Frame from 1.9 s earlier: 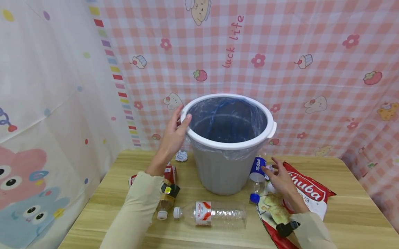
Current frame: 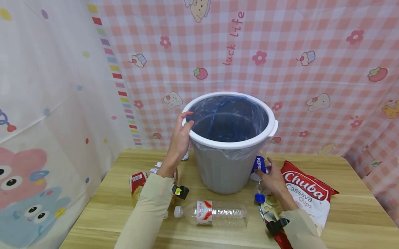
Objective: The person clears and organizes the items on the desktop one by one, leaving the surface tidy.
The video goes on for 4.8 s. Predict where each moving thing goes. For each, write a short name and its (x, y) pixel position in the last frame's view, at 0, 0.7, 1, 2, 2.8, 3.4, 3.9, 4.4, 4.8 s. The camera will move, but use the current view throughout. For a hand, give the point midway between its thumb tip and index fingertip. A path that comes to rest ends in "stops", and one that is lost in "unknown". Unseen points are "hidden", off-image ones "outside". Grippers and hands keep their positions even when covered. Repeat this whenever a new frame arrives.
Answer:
Pepsi bottle with blue label and cap: (259, 171) (263, 169) (266, 167) (280, 154) (292, 133) (293, 120) (291, 106) (275, 99) (262, 96)
right hand: (259, 162) (261, 162) (266, 159) (282, 145) (296, 128) (300, 115) (298, 102) (283, 94) (269, 90)

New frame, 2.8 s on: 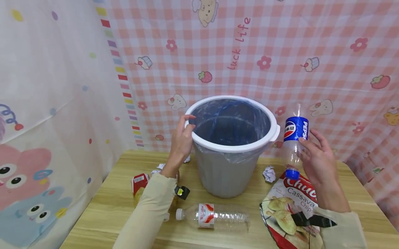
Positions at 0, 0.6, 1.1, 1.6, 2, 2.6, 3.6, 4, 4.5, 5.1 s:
Pepsi bottle with blue label and cap: (295, 138) (297, 125) (296, 110) (281, 103) (267, 100) (255, 99) (244, 109) (241, 111) (238, 113) (234, 117)
right hand: (300, 132) (304, 119) (303, 107) (288, 99) (274, 94) (260, 94) (247, 102) (243, 104) (240, 107) (238, 110)

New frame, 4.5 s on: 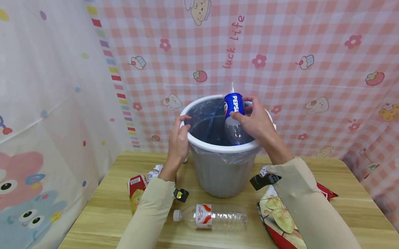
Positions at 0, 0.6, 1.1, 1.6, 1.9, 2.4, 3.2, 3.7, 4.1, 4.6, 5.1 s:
Pepsi bottle with blue label and cap: (234, 113) (230, 116) (214, 137) stops
right hand: (235, 106) (233, 109) (233, 109) (233, 107) (232, 105) (239, 108) (269, 128) (287, 145) (298, 160) (309, 174) (316, 184)

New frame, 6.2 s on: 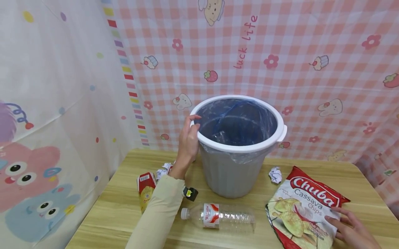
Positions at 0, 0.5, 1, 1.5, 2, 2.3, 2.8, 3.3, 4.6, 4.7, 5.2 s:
red and white Chuba cassava chips bag: (304, 209) (302, 209) (299, 207) (296, 205) (295, 203) (293, 203) (295, 202) (301, 200) stops

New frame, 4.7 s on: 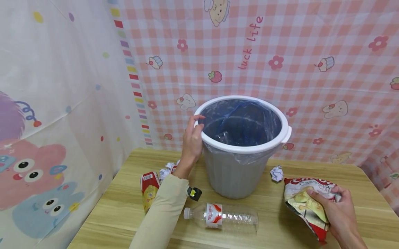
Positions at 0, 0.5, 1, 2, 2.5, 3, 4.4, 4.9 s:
red and white Chuba cassava chips bag: (309, 201) (308, 198) (308, 195) (315, 185) (321, 180) (325, 176) (341, 158) (343, 147)
right hand: (314, 188) (312, 183) (311, 178) (322, 166) (330, 161) (335, 156) (356, 138) (358, 126)

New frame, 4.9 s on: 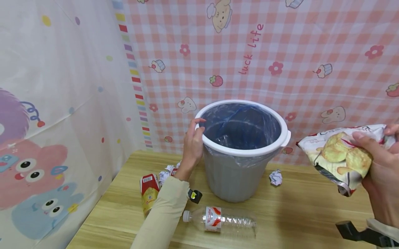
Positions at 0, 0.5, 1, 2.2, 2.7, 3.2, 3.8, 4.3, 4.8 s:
red and white Chuba cassava chips bag: (341, 151) (339, 141) (334, 131) (286, 119) (263, 119) (249, 120) (244, 125) (243, 126) (242, 130)
right hand: (356, 130) (355, 117) (351, 103) (301, 94) (275, 93) (260, 95) (251, 103) (247, 105) (242, 108)

